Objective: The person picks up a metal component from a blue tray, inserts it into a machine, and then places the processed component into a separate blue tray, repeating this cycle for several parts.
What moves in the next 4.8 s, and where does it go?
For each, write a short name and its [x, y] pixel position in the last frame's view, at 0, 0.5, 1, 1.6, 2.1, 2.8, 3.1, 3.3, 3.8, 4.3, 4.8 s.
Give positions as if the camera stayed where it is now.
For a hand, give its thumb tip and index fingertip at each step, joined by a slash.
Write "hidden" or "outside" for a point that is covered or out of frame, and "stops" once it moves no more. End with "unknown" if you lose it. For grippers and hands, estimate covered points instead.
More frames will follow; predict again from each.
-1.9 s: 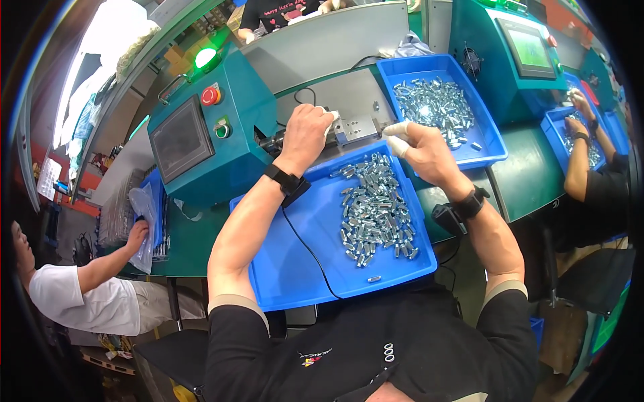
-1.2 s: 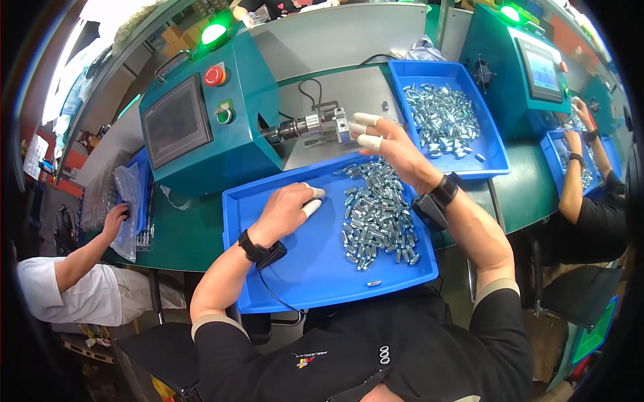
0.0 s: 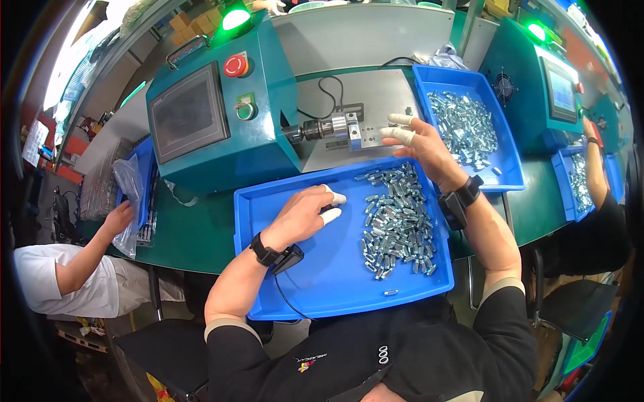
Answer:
sliding metal fixture block: [361, 133] [384, 129] [380, 137] [385, 130] [385, 130] [385, 130] [385, 130] [385, 130] [385, 130] [367, 130] [360, 128]
small silver metal component: hidden hidden hidden hidden [371, 174] [376, 151] [368, 121] [367, 121] [360, 128] [351, 129] hidden
left hand: [338, 213]/[342, 199] [337, 214]/[341, 199] [334, 213]/[340, 199] [333, 204]/[338, 192] [367, 182]/[369, 173] [369, 159]/[372, 150] [363, 121]/[367, 114] [360, 121]/[365, 116] [345, 181]/[351, 171] [340, 208]/[341, 196] [342, 208]/[344, 197]
right hand: [392, 129]/[390, 118] [379, 108]/[384, 100] [371, 114]/[379, 92] [467, 136]/[474, 120] [449, 156]/[450, 146] [445, 134]/[442, 125] [438, 138]/[434, 129] [439, 137]/[435, 129] [414, 147]/[412, 124] [373, 158]/[371, 118] [378, 155]/[367, 116]

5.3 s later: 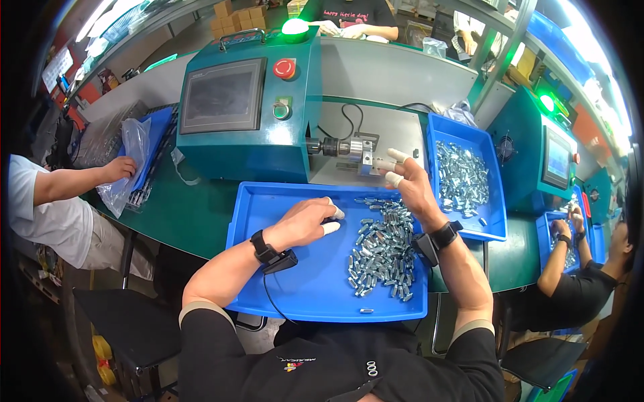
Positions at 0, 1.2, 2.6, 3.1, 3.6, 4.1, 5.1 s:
sliding metal fixture block: [374, 160] [394, 165] stops
small silver metal component: hidden hidden [360, 183] [371, 146] [375, 155] stops
right hand: [386, 176]/[386, 150] [444, 162]/[458, 147] [445, 184]/[449, 175] [445, 184]/[448, 175] [445, 185]/[449, 175] [418, 186]/[420, 175] [419, 194]/[420, 183]

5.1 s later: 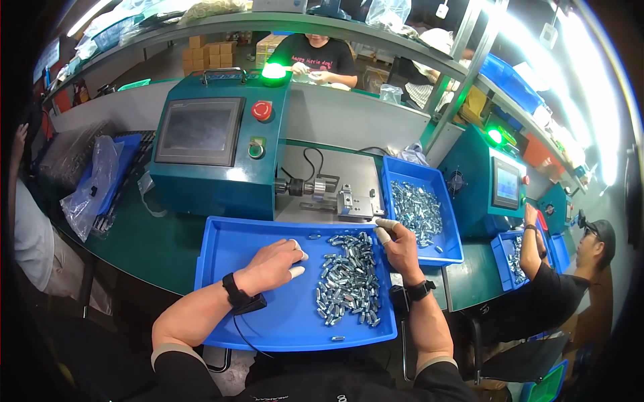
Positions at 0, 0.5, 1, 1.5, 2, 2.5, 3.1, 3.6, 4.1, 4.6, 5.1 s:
sliding metal fixture block: [354, 204] [354, 204] [346, 202] [333, 200] [330, 201] [343, 198] [350, 203] stops
small silver metal component: [314, 236] [314, 236] [314, 236] [314, 236] [314, 236] [314, 236] [314, 236] [314, 236] [310, 240] [319, 242] [311, 253]
left hand: [301, 270]/[303, 259] [301, 273]/[304, 262] [300, 276]/[304, 263] [298, 275]/[303, 262] [292, 275]/[298, 261] [293, 271]/[298, 258] [294, 270]/[299, 258] [295, 261]/[302, 243] [303, 247]/[297, 238] [308, 249]/[309, 242] [303, 255]/[304, 248]
right hand: [377, 230]/[377, 220] [374, 229]/[375, 219] [356, 218]/[359, 196] [339, 219]/[340, 196] [341, 215]/[343, 194] [343, 200]/[347, 186] [360, 190]/[369, 176] [405, 239]/[419, 219] [394, 217]/[401, 201] [395, 219]/[398, 206] [395, 218]/[398, 208]

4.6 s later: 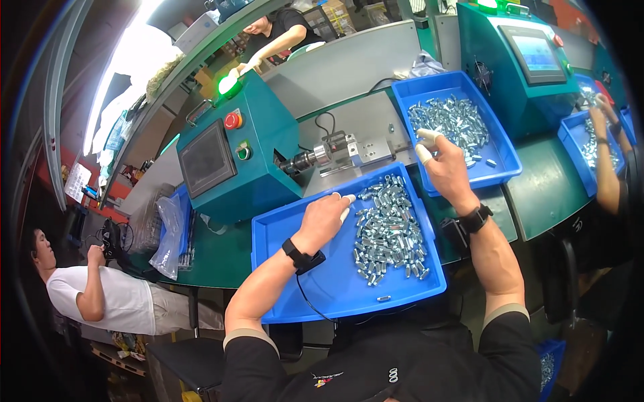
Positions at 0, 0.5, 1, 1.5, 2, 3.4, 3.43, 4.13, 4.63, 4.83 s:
sliding metal fixture block: [366, 150] [366, 150] [366, 150] [366, 150] [366, 150] [345, 153] [344, 153] [358, 154] [368, 150] [368, 150]
small silver metal component: [352, 200] [346, 214] [349, 138] [348, 143] [345, 152] hidden hidden hidden hidden hidden
left hand: [349, 210]/[348, 202] [343, 217]/[342, 210] [344, 145]/[344, 138] [345, 144]/[346, 137] [339, 172]/[342, 164] [331, 228]/[331, 217] stops
right hand: [419, 146]/[420, 131] [420, 146]/[420, 132] [418, 147]/[417, 135] [418, 148]/[417, 137] [415, 151]/[416, 135] [356, 163]/[355, 141] [357, 163]/[356, 141] [356, 144]/[367, 125] [362, 131]/[365, 114] [409, 125]/[413, 103]

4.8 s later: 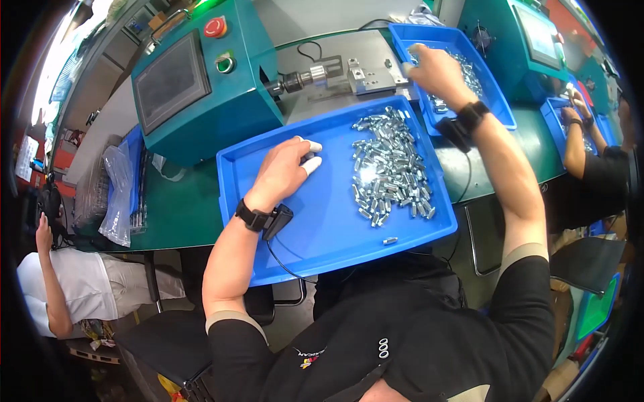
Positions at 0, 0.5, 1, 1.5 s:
small silver metal component: hidden hidden [348, 156] [313, 157]
small silver metal component: [390, 240] [390, 240] [390, 240] [369, 246]
left hand: [317, 162]/[316, 151] [358, 191]/[360, 176] [341, 168]/[344, 157] [310, 165]/[311, 151]
right hand: [407, 65]/[412, 46] [402, 175]/[397, 154] [372, 172]/[369, 164] [382, 236]/[358, 234]

